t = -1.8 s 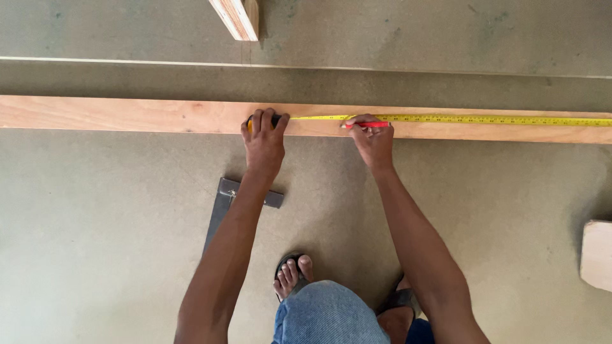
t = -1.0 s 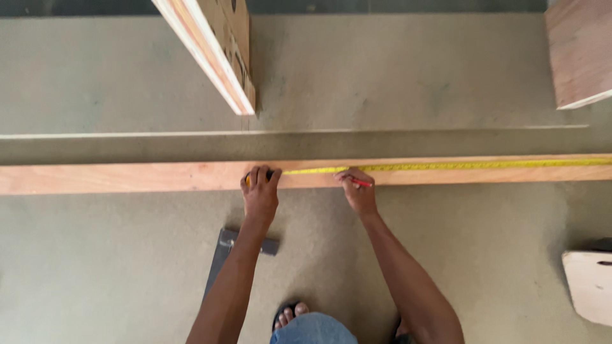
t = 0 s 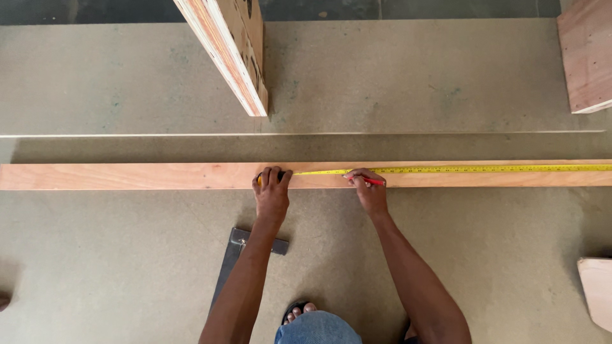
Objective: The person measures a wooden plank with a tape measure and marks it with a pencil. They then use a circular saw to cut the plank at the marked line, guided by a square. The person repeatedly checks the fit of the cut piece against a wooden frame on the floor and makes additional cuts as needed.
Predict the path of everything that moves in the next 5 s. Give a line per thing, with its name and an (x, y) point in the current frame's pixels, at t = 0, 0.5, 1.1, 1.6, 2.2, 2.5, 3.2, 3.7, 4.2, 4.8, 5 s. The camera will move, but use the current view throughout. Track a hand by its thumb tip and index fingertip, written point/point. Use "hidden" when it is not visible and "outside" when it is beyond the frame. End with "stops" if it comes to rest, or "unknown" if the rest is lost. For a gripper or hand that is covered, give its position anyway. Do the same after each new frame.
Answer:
yellow and black tape measure: (271, 178) (270, 178) (271, 177) (270, 176) (269, 177) (268, 176) (297, 204) (300, 208) (302, 316) stops
red pencil: (369, 180) (367, 178) (367, 177) (366, 175) (364, 175) (363, 175) (393, 200) (380, 206) (308, 217) (297, 282) (297, 282)
dark metal try square: (233, 254) (233, 254) (233, 254) (233, 254) (233, 254) (233, 254) (233, 254) (233, 254) (230, 282) (200, 293) outside
left hand: (282, 188)/(288, 172) (282, 187)/(288, 172) (282, 186)/(288, 171) (281, 187)/(287, 171) (281, 188)/(287, 172) (281, 188)/(287, 173) (319, 189)/(316, 164) (320, 186)/(305, 173) (298, 233)/(283, 219) (244, 229)/(240, 228) (240, 202)/(241, 200)
right hand: (357, 177)/(349, 177) (356, 175)/(349, 175) (357, 174)/(349, 174) (357, 173)/(349, 173) (355, 174)/(347, 173) (355, 175)/(347, 175) (388, 184)/(380, 187) (376, 191)/(368, 192) (323, 211)/(333, 211) (296, 198)/(305, 190) (323, 189)/(325, 150)

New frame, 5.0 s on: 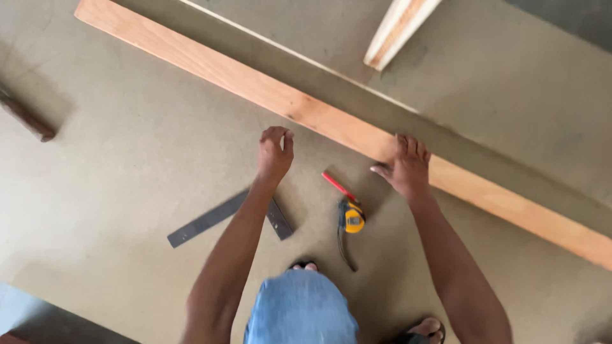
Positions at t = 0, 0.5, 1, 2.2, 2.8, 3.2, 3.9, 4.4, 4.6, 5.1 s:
long wooden plank: (373, 143) (405, 133) (353, 137) (370, 131) (365, 130) (365, 128) (367, 134) (360, 123) (365, 126) (362, 130)
left hand: (288, 135)/(289, 133) (269, 77)/(276, 85) (278, 93)/(278, 95) (279, 89)/(279, 90) (273, 93)/(271, 94) (271, 92)/(269, 94) (262, 97)/(261, 96) (284, 90)/(261, 73) (342, 137)/(347, 118) (336, 143)/(349, 123)
right hand: (372, 166)/(398, 131) (423, 163)/(429, 142) (379, 179)/(395, 144) (408, 172)/(413, 139) (403, 169)/(406, 136) (401, 168)/(405, 135) (398, 170)/(402, 135) (394, 162)/(398, 131) (396, 160)/(399, 129) (345, 226)/(351, 219)

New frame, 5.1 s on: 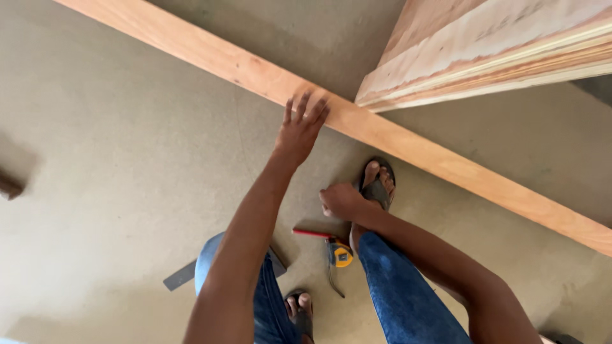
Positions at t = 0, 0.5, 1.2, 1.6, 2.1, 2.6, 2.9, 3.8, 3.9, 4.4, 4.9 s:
long wooden plank: (344, 116) (338, 116) (332, 125) (332, 125) (332, 125) (332, 125) (332, 125) (332, 125) (332, 125) (332, 125) (321, 138)
red pencil: (314, 233) (302, 238) (316, 137) (325, 69) hidden hidden hidden hidden hidden hidden (312, 224)
left hand: (315, 127)/(328, 107) (313, 127)/(326, 106) (321, 137)/(328, 117) (320, 138)/(327, 114) (326, 145)/(332, 123) (325, 146)/(332, 126) (325, 150)/(333, 126) (326, 150)/(333, 128) (327, 150)/(334, 127) (326, 152)/(334, 129) (292, 142)/(295, 105)
right hand: (325, 206)/(331, 199) (327, 247)/(323, 223) (345, 123)/(351, 121) (338, 86)/(342, 80) (334, 100)/(336, 91) (340, 104)/(343, 103) (340, 108)/(345, 109) (355, 113)/(352, 114) (350, 112)/(350, 111) (335, 97)/(340, 93) (315, 208)/(318, 200)

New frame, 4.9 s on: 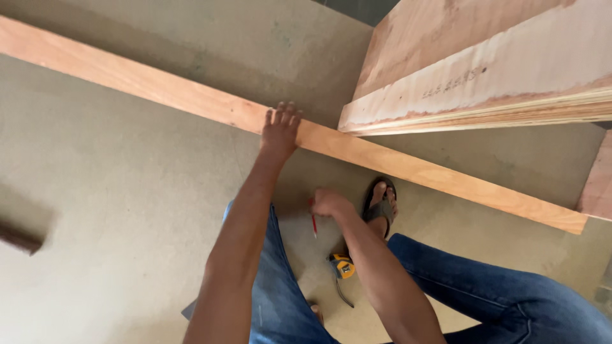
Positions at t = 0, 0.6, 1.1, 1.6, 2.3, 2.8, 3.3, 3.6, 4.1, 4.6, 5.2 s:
long wooden plank: (325, 140) (346, 133) (376, 152) (378, 132) (422, 127) (405, 108) (394, 48) (429, 47) stops
red pencil: (314, 220) (292, 93) (292, 93) (292, 93) (292, 93) (292, 93) (292, 93) (322, 69) (269, 91) (231, 68) (231, 68)
wooden-handled hammer: (11, 238) (11, 238) (11, 238) (11, 238) (11, 238) (11, 238) (11, 238) (11, 238) (11, 238) (11, 238) (229, 29)
left hand: (293, 137)/(297, 101) (284, 124)/(288, 111) (315, 137)/(324, 122) (359, 133)/(357, 124) (427, 127)/(430, 118) (423, 112)/(419, 104) (346, 56)/(349, 31) (320, 75)/(302, 67) (244, 65)/(231, 76) (174, 47)/(139, 45) (143, 79)/(110, 69)
right hand: (313, 200)/(315, 192) (374, 146)/(371, 133) (426, 172)/(426, 168) (488, 205)/(502, 193) (518, 204)/(526, 197) (470, 165)/(471, 161) (454, 92)/(452, 81) (396, 72)/(391, 64) (317, 17)/(310, 12) outside (277, 28)/(284, 3)

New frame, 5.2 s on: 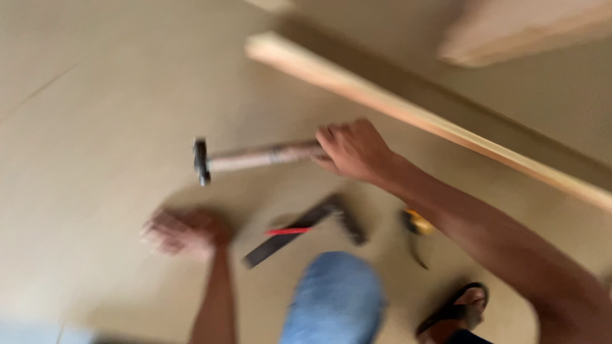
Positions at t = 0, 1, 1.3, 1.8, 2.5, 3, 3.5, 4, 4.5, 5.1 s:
long wooden plank: (516, 161) (549, 151) (537, 148) (526, 147) (517, 145) (496, 140) stops
dark metal try square: (308, 220) (308, 220) (308, 220) (308, 220) (308, 220) (328, 156) (397, 190) outside (598, 173) (582, 176)
wooden-handled hammer: (268, 156) (532, 207) (551, 165) (541, 162) (558, 127) stops
left hand: (182, 201)/(150, 205) (493, 133)/(511, 121) (485, 139)/(510, 132) (485, 141)/(513, 141) (463, 142)/(486, 122) (355, 155)/(328, 162) (390, 168)/(362, 190) (591, 184)/(547, 197) (493, 171)/(544, 125) (498, 163)/(544, 126)
right hand: (321, 157)/(330, 132) (507, 241)/(520, 229) (510, 196)/(530, 186) (501, 193)/(525, 184) (511, 173)/(530, 162) (438, 162)/(445, 152) (435, 179)/(440, 171) (505, 210)/(502, 209) (526, 194)/(530, 197) outside

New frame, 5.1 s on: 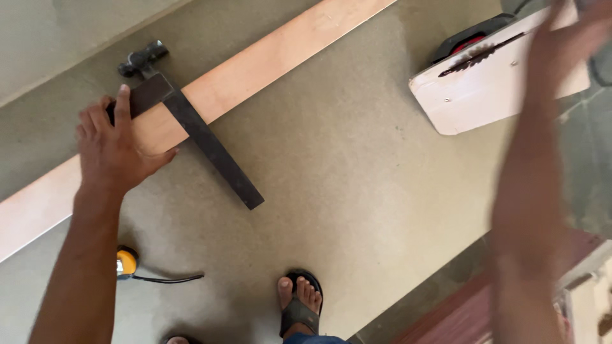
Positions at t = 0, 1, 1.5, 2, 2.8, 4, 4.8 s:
green circular saw with plywood base: (492, 72) (418, 125) (389, 167) (288, 149) (258, 129) (252, 123) (250, 121)
left hand: (171, 155)/(123, 96) (175, 146)/(118, 86) (174, 148)/(116, 89) (172, 149)/(113, 90) (176, 142)/(117, 82) stops
right hand: (539, 5)/outside (454, 122)/(436, 113) (440, 128)/(418, 135) (308, 157)/(317, 157) (268, 123)/(276, 131) (258, 120)/(267, 127) (255, 120)/(265, 126)

